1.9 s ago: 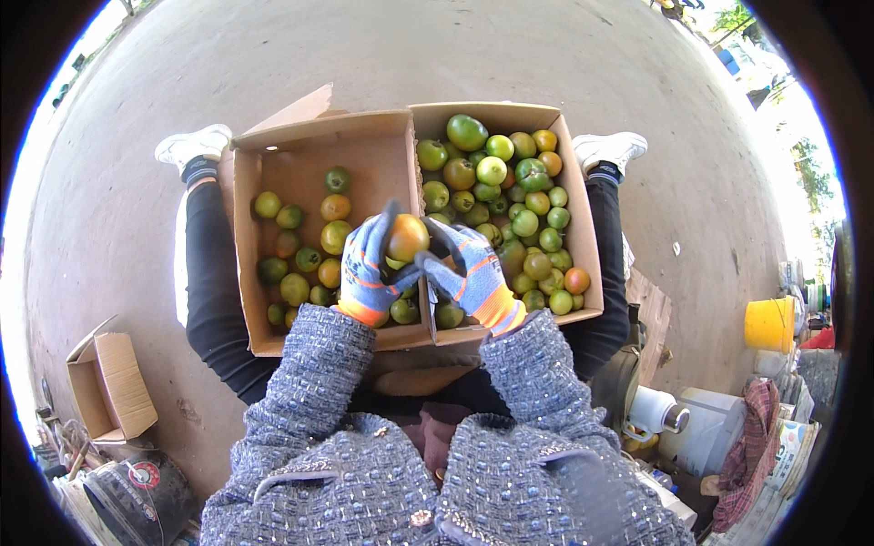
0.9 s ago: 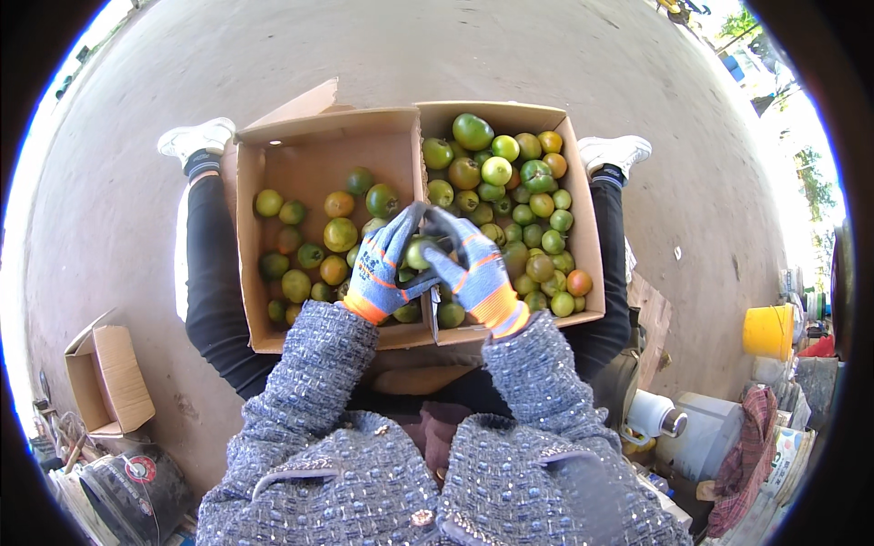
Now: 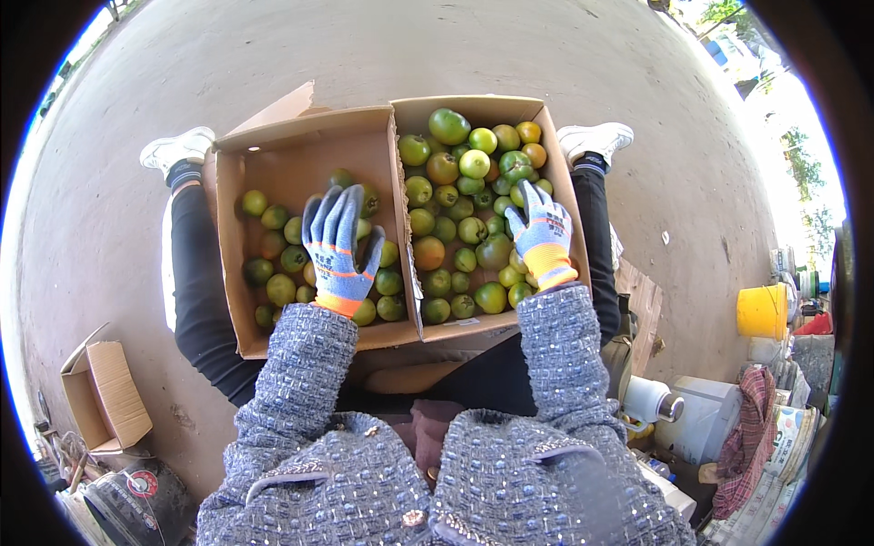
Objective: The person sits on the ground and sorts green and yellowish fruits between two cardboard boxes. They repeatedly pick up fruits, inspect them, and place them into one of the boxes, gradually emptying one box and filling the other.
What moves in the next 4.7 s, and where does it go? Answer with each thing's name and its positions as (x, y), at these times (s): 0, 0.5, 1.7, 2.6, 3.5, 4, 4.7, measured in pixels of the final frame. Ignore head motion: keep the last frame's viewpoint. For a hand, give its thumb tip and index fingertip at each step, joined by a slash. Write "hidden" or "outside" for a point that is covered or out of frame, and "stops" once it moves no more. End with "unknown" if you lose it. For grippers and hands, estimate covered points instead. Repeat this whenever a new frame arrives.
brownish-green tomato: (494, 251) (489, 256) (273, 184) (294, 189) stops
orange tomato: (427, 253) (427, 253) (431, 250) (336, 154) (373, 171) stops
light green tomato: (474, 164) (474, 164) (474, 164) (475, 168) (328, 150) (346, 160) (346, 160)
olive-green tomato: (412, 150) (412, 150) (412, 150) (412, 150) (417, 150) (385, 201) (378, 182)
left hand: (372, 229)/(360, 188) (376, 235)/(365, 195) (380, 236)/(359, 192) (370, 221)/(346, 178) (358, 207)/(339, 179) (357, 214)/(367, 196) (379, 224)/(342, 190)
right hand: (506, 211)/(522, 185) (484, 274)/(484, 226) (424, 274)/(448, 237) (465, 179)/(481, 148) (421, 164)/(421, 128) (408, 193)/(418, 154) (443, 151)/(454, 112)

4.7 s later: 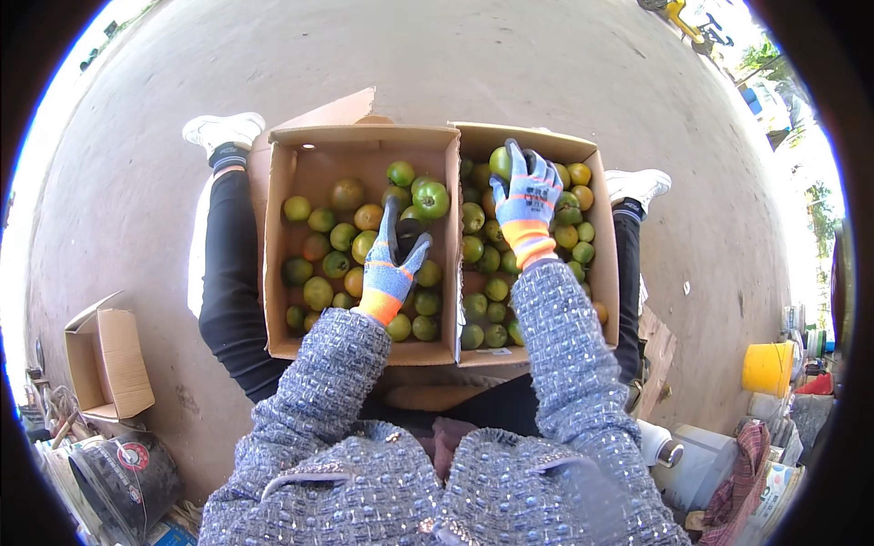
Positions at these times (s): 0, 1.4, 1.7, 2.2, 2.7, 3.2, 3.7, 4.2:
olive-green tomato: (430, 199) hidden (415, 219) stops
large green tomato: (505, 162) (428, 207) (366, 161) stops
yellow-green tomato: (538, 178) (538, 178) (538, 178) (539, 179) (417, 231) (335, 164) stops
amber-green tomato: (497, 197) (497, 197) (497, 197) (497, 197) (497, 197) (494, 195) (421, 234) (431, 162)
left hand: (427, 242)/(393, 201) (434, 226)/(413, 189) (377, 190)/(379, 177) (417, 222)/(411, 201) (412, 221)/(417, 195) (351, 189)/(362, 180) (417, 219)/(423, 195) (373, 192)/(396, 172)
right hand: (496, 179)/(514, 142) (475, 223)/(470, 192) (480, 220)/(473, 191) (527, 195)/(541, 158) (432, 251)/(439, 197) (492, 207)/(495, 174) (435, 256)/(434, 210) (488, 205)/(509, 172)

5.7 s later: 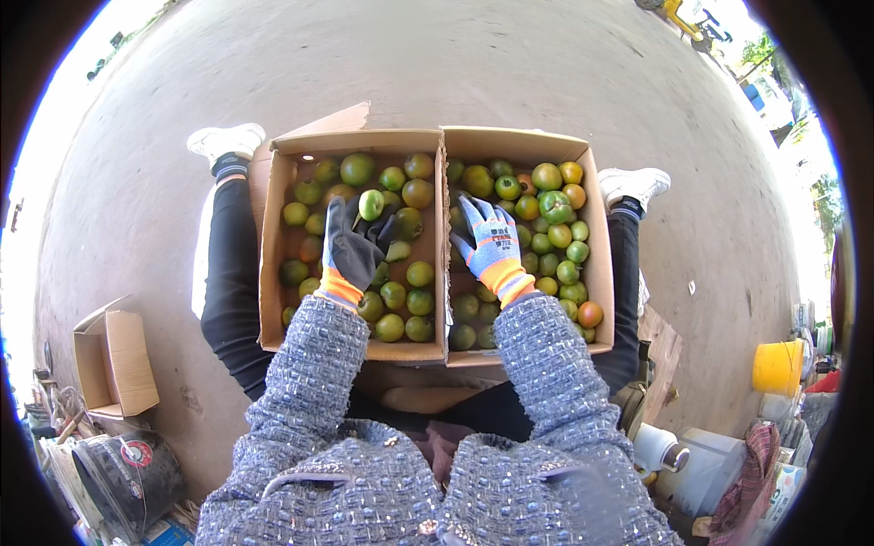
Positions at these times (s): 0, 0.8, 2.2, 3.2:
green tomato: hidden (389, 233) (389, 203) (389, 203)
left hand: (343, 201)/(372, 196) (381, 211)/(402, 202) (426, 245)/(428, 215) (351, 211)/(387, 210)
right hand: (453, 236)/(462, 197) (447, 230)/(457, 190) (433, 257)/(430, 213) (459, 276)/(461, 237)

